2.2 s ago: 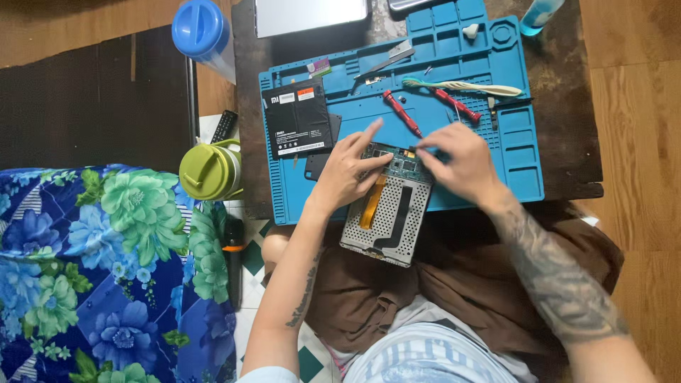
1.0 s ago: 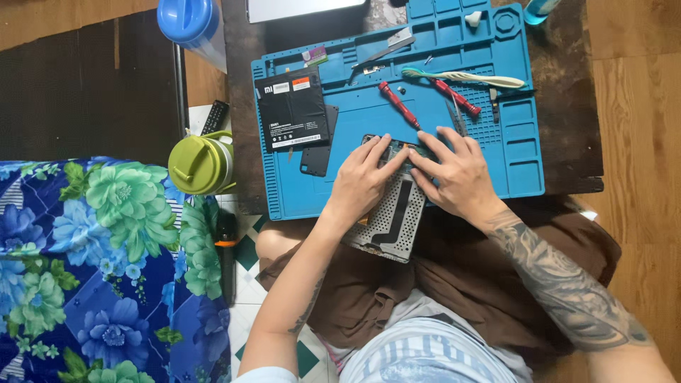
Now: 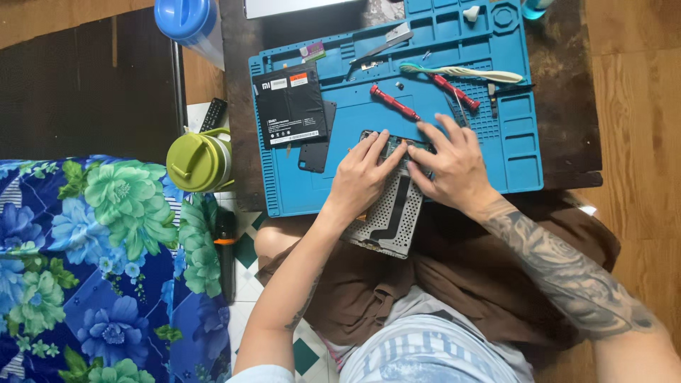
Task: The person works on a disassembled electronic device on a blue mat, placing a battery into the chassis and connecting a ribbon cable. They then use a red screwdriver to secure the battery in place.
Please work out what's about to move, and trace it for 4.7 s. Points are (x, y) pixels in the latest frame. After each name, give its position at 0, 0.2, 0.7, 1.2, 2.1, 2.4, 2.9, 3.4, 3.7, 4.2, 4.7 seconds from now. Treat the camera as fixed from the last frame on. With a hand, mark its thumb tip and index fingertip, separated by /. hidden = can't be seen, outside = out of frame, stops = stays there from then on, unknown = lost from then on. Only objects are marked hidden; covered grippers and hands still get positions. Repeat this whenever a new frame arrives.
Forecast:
opened tablet chassis: (384, 196) (383, 195) (387, 194) (393, 185) (408, 195) stops
left hand: (379, 158)/(407, 143) (379, 158)/(407, 146) (380, 158)/(405, 148) (378, 160)/(403, 148) (394, 161)/(402, 134) (396, 158)/(405, 136) (401, 156)/(405, 137) (399, 154)/(405, 139) (391, 162)/(408, 137) (394, 157)/(398, 137) (397, 160)/(397, 142)
right hand: (409, 160)/(409, 149) (409, 164)/(410, 152) (418, 160)/(411, 150) (432, 201)/(432, 180) (450, 239)/(445, 244) (451, 247)/(446, 249) (450, 249)/(446, 251) (448, 247)/(444, 249) (450, 242)/(449, 247) (450, 247)/(446, 244) (446, 239)/(443, 239)

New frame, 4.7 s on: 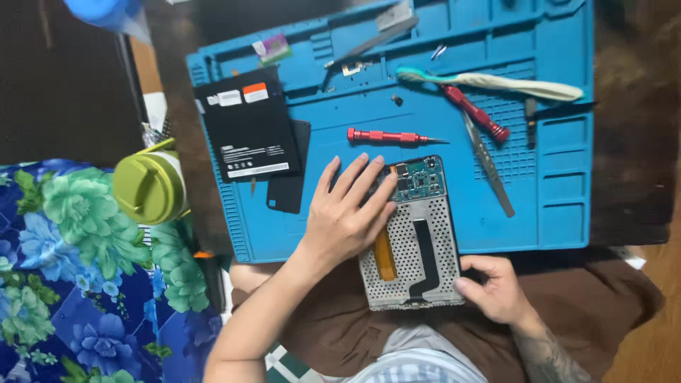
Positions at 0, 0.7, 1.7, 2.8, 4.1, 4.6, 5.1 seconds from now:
opened tablet chassis: (409, 234) (398, 236) (399, 242) (402, 241) (402, 239) (395, 238) (452, 249)
left hand: (395, 201)/(396, 177) (369, 217)/(367, 195) (382, 236)/(360, 203) (408, 224)/(406, 205) (420, 221)/(412, 194) (401, 206)/(393, 179) (367, 265)/(344, 236)
right hand: (455, 278)/(451, 276) (389, 228)/(383, 210) (389, 228)/(369, 202) (436, 213)/(429, 199) (427, 219)/(414, 198) (465, 273)/(456, 256) (541, 257)/(516, 240)

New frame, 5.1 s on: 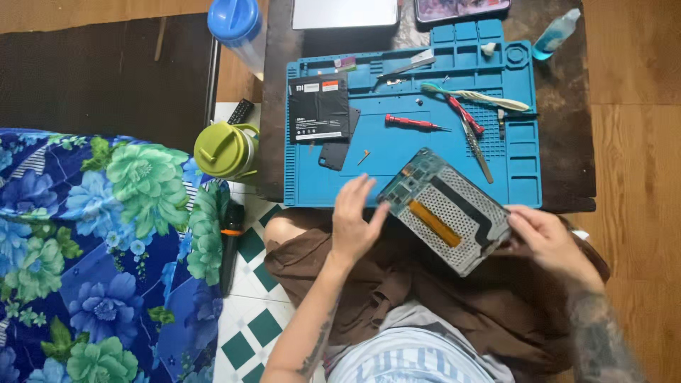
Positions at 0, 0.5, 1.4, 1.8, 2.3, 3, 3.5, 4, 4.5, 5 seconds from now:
opened tablet chassis: (447, 211) (420, 186) (430, 173) stops
black Mi battery: (319, 109) (319, 109) (319, 109) (320, 105) (321, 110) (428, 264) (381, 221) (338, 220) (323, 221) (392, 223)
thin adhesive strip: hidden hidden hidden hidden hidden hidden (429, 253) (417, 249) (452, 82) (457, 70)
left hand: (388, 204)/(374, 180) (393, 218)/(365, 192) (407, 208)/(378, 185) (333, 119)/(281, 93) (300, 111)/(298, 116) (434, 259)/(426, 256) (371, 208)/(366, 205) (327, 212)/(324, 208) (319, 220)/(310, 209) (373, 229)/(374, 236)
right hand: (509, 219)/(493, 212) (471, 155)/(462, 148) (471, 159)/(481, 144) (475, 155)/(485, 144) (501, 159)/(503, 155) (452, 244)/(457, 270) (440, 258)/(440, 247) (435, 269)/(439, 263) (476, 108)/(476, 110) (443, 252)/(437, 220)

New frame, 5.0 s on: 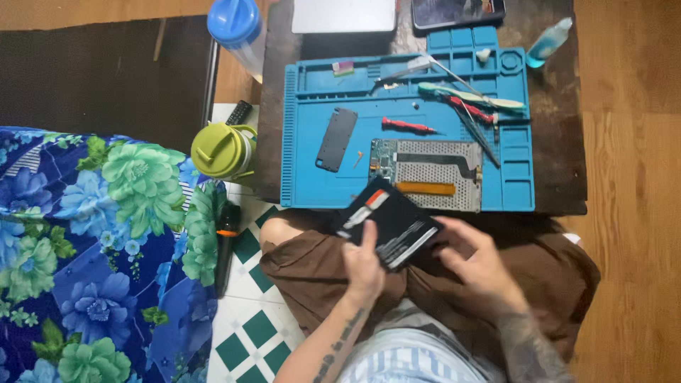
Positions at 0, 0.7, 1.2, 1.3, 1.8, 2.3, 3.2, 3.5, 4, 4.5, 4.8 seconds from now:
black Mi battery: (388, 224) (440, 210) (432, 172) stops
left hand: (369, 230)/(371, 237) (429, 228)/(428, 219) (391, 195)/(369, 160) (402, 202)/(379, 159) (407, 208)/(384, 161) (406, 209)/(384, 163) (404, 214)/(417, 138) (404, 211)/(417, 142) (407, 213)/(416, 136) (406, 213)/(418, 139) (409, 210)/(420, 144)
right hand: (438, 253)/(432, 221) (448, 258)/(440, 174) (443, 212)/(433, 145) (442, 213)/(433, 146) (439, 215)/(434, 144) (439, 220)/(432, 147) (451, 217)/(442, 148) (454, 220)/(440, 143) (453, 214)/(448, 139) (449, 211)/(444, 148) (448, 212)/(438, 148)

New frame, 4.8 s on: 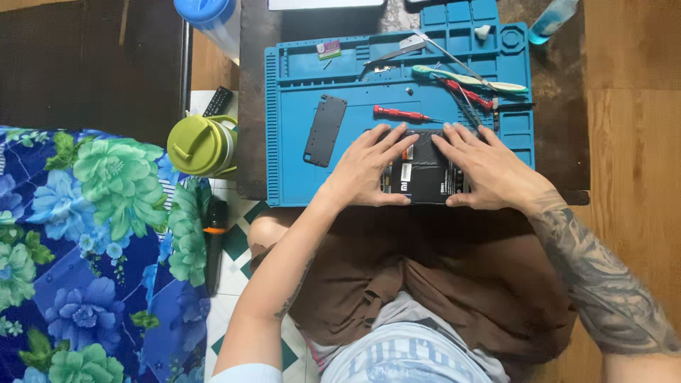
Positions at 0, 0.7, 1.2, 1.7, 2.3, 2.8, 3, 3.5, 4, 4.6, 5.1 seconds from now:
left hand: (406, 208)/(416, 137) (411, 209)/(399, 123) (411, 211)/(397, 122) (410, 213)/(396, 126) (410, 211)/(393, 126) (410, 209)/(394, 129) (409, 208)/(394, 130) (409, 203)/(388, 131) (421, 208)/(414, 134) (466, 200)/(472, 146) (458, 189)/(462, 148)
right hand: (447, 208)/(435, 140) (402, 220)/(392, 167) (396, 220)/(390, 166) (397, 206)/(392, 157) (398, 206)/(387, 165) (403, 208)/(389, 166) (403, 207)/(390, 169) (472, 168)/(466, 116) (535, 190)/(539, 160) (462, 221)/(464, 183) (438, 205)/(459, 167)

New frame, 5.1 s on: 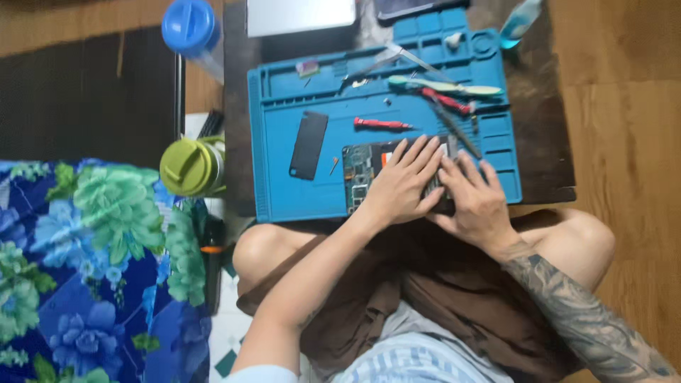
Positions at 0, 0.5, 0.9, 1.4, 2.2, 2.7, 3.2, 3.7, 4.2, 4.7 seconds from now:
small orange ribbon cable: (334, 165) (334, 165) (334, 163) (346, 183) (369, 220) (365, 219) (367, 228) (367, 227) (366, 223) (367, 218)
left hand: (442, 193)/(443, 153) (440, 194)/(426, 151) (332, 171)/(327, 167) (342, 197)/(346, 207) (356, 222)/(363, 216) (355, 236)/(363, 225) (371, 236)/(362, 231) (361, 229)/(360, 225) (360, 223)/(358, 225) (358, 219)/(357, 219)
right hand: (424, 210)/(441, 172) (435, 200)/(428, 145) (414, 219)/(427, 143) (399, 225)/(398, 196) (374, 217)/(372, 217) (369, 225)/(374, 214) (371, 224)/(371, 224) (375, 225)/(377, 222) (375, 222)/(380, 222) (379, 216)/(379, 212)

